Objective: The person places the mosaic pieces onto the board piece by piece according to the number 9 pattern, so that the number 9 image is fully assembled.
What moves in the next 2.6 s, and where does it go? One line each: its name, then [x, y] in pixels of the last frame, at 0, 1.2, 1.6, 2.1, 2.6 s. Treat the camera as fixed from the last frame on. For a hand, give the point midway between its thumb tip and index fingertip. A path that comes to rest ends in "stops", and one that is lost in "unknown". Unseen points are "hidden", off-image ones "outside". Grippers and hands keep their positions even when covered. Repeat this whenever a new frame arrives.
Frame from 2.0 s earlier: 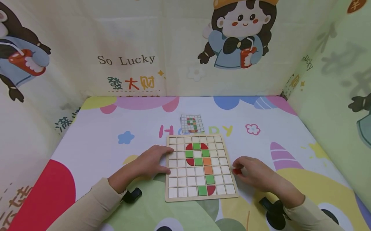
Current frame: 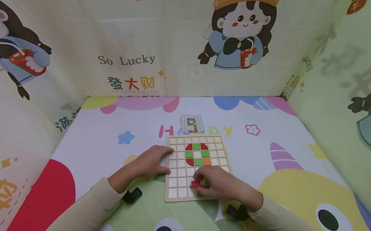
right hand: [195, 188] [190, 194] [190, 195] stops

